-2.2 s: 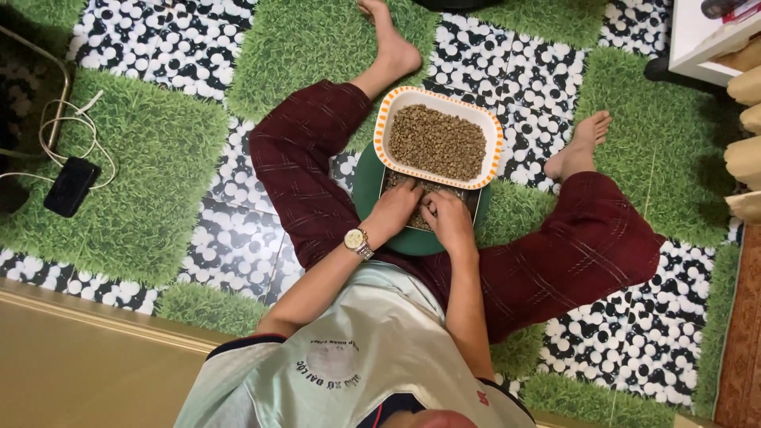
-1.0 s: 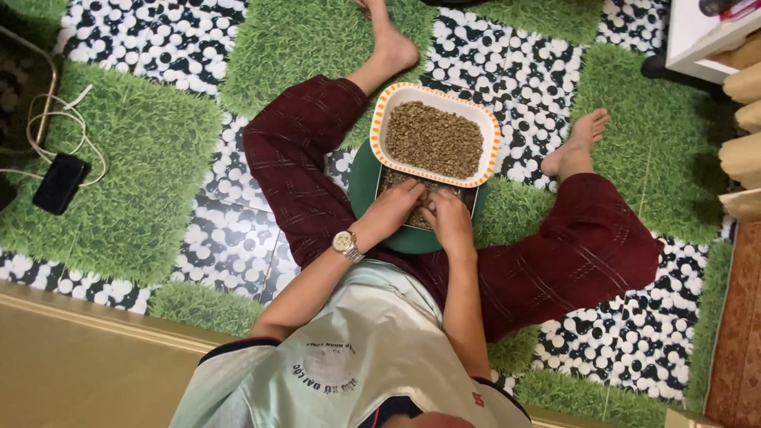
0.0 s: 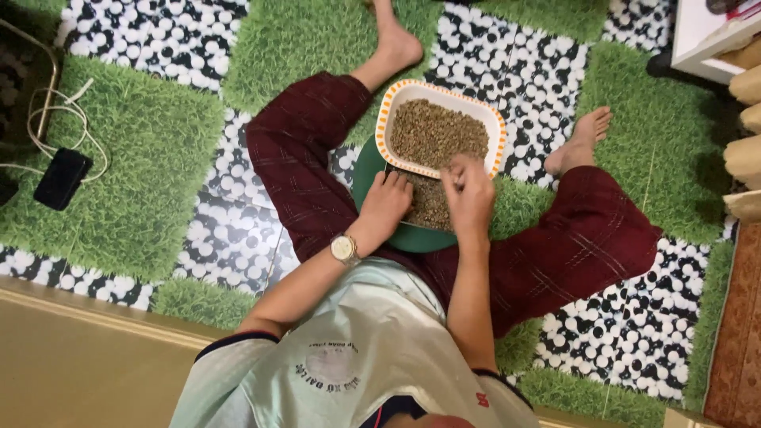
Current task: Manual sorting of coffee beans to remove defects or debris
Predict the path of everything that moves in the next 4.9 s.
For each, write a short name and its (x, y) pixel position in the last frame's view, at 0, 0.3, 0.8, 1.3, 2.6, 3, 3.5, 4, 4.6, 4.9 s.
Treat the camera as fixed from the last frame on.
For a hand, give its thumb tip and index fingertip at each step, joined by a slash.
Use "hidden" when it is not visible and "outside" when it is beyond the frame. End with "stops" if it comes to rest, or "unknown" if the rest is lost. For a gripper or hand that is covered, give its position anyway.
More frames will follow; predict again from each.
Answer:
left hand: (406, 194)/(403, 192) (396, 190)/(396, 189) (405, 190)/(408, 188) (406, 195)/(413, 193) (410, 121)/(421, 119) (414, 181)/(410, 177) (410, 187)/(413, 189) (402, 193)/(410, 191) stops
right hand: (445, 169)/(454, 160) (422, 205)/(426, 188) (421, 201)/(421, 193) (424, 196)/(423, 193) (421, 193)/(423, 193) (418, 202)/(427, 182) (423, 204)/(422, 191) stops

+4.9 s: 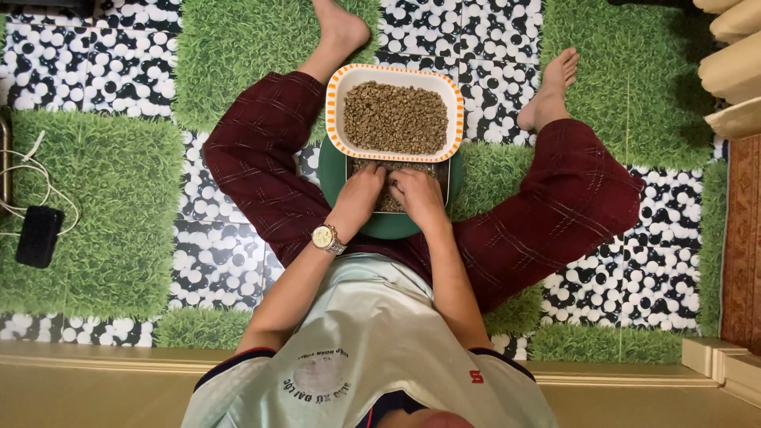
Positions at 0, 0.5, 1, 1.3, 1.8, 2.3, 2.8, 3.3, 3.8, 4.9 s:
left hand: (369, 184)/(379, 177) (370, 183)/(382, 176) (379, 180)/(380, 183) (373, 162)/(375, 161) (362, 115)/(357, 114) (368, 188)/(366, 185) (370, 184)/(370, 180) (372, 184)/(372, 180) (373, 184)/(372, 175) (390, 195)/(375, 193)
right hand: (393, 188)/(393, 178) (392, 189)/(392, 179) (394, 177)/(395, 180) (404, 149)/(407, 157) (397, 188)/(401, 179) (409, 196)/(410, 187) (402, 195)/(399, 181) (402, 189)/(402, 183) (404, 192)/(402, 179) (412, 169)/(411, 162)

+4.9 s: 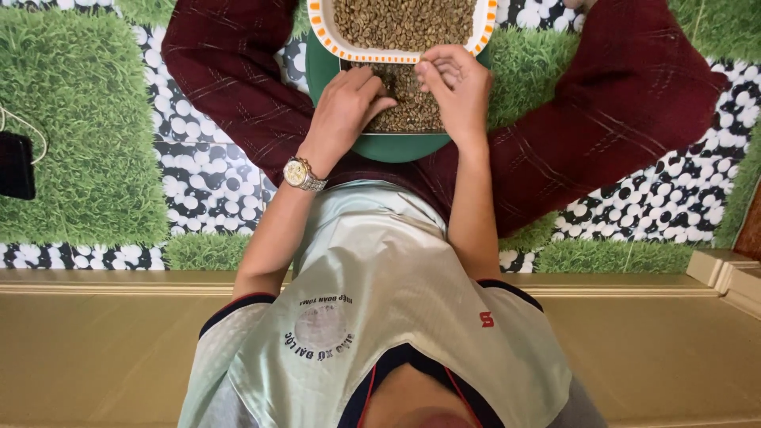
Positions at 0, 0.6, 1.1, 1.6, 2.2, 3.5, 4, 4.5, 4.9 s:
left hand: (394, 103)/(376, 100) (381, 44)/(380, 39) (391, 86)/(391, 77) (392, 83)/(396, 78) (389, 87)/(395, 83) (359, 39)/(357, 37) (403, 101)/(399, 111) (405, 114)/(393, 93) (402, 122)/(388, 101)
right hand: (424, 65)/(423, 55) (435, 51)/(432, 55) (417, 94)/(413, 72) (414, 87)/(412, 80) (411, 99)/(416, 94) (407, 73)/(408, 60) (395, 105)/(394, 103) outside/(282, 416) (358, 350)/(323, 363)

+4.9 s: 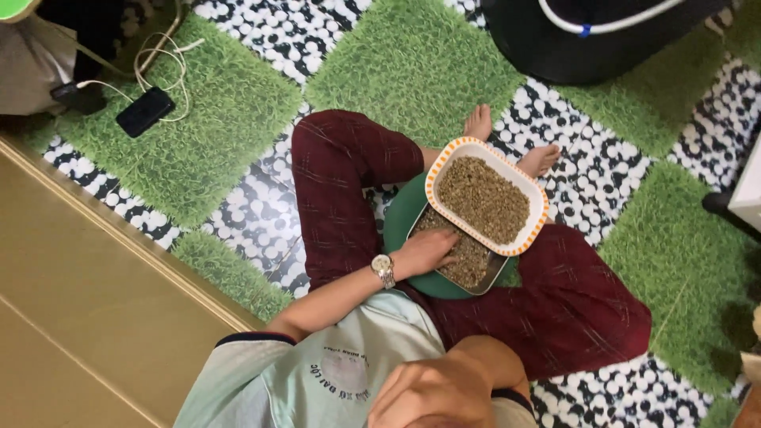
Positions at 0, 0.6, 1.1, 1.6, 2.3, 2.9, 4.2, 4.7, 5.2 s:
left hand: (454, 262)/(450, 243) (453, 254)/(463, 249) (461, 243)/(478, 223) (464, 236)/(467, 233) (462, 239)/(464, 235) (473, 247)/(470, 245) (451, 241)/(456, 227) (456, 245)/(459, 235) (457, 242)/(460, 237)
right hand: (459, 386)/(416, 390) (475, 390)/(444, 372) (481, 256)/(490, 244) (478, 245)/(487, 233) (474, 244)/(479, 239) (471, 253)/(474, 256) (483, 256)/(487, 241) (481, 250)/(485, 237) (480, 249)/(481, 244)

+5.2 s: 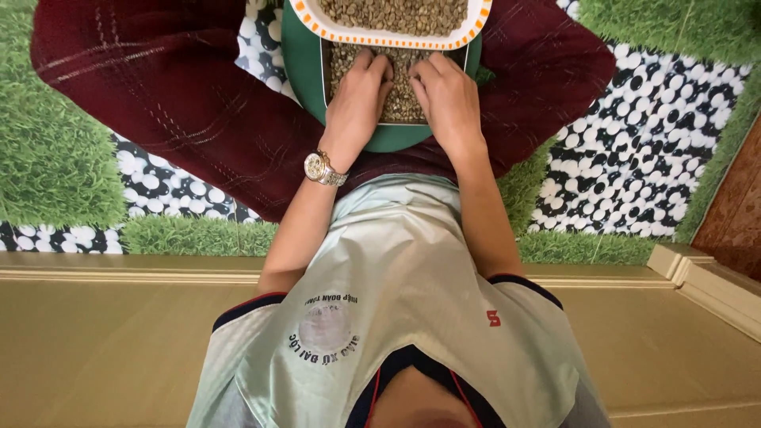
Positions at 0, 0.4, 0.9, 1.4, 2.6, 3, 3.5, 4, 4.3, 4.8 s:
left hand: (385, 87)/(385, 78) (395, 91)/(389, 85) (385, 34)/(376, 29) outside (376, 84)/(374, 75) (379, 88)/(381, 78) (374, 87)/(384, 80) (375, 8)/(383, 1) (390, 94)/(381, 81) (383, 94)/(383, 82)
right hand: (417, 82)/(416, 75) (431, 11)/(438, 5) (411, 88)/(409, 72) (406, 92)/(407, 81) (402, 84)/(403, 74) (400, 92)/(404, 83) (400, 89)/(400, 82) (428, 46)/(432, 42) (413, 107)/(414, 91) (406, 103)/(408, 97)

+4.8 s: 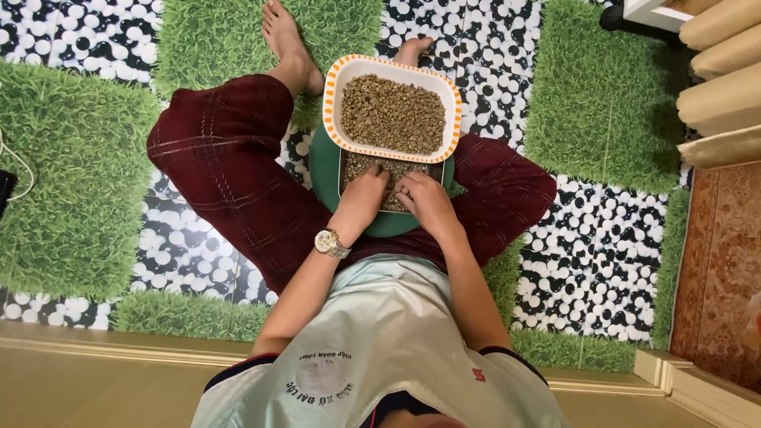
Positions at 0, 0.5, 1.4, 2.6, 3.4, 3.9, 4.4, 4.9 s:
left hand: (381, 191)/(382, 183) (392, 189)/(389, 190) (364, 185)/(365, 179) (368, 180)/(372, 178) (371, 175)/(375, 177) (375, 173)/(378, 173) (373, 175)/(378, 169) (379, 179)/(386, 171)
right hand: (400, 195)/(401, 191) (417, 159)/(417, 156) (402, 191)/(398, 180) (394, 192)/(403, 188) (397, 189)/(398, 184) (397, 189)/(397, 185) (399, 191)/(398, 187) (417, 132)/(417, 121)

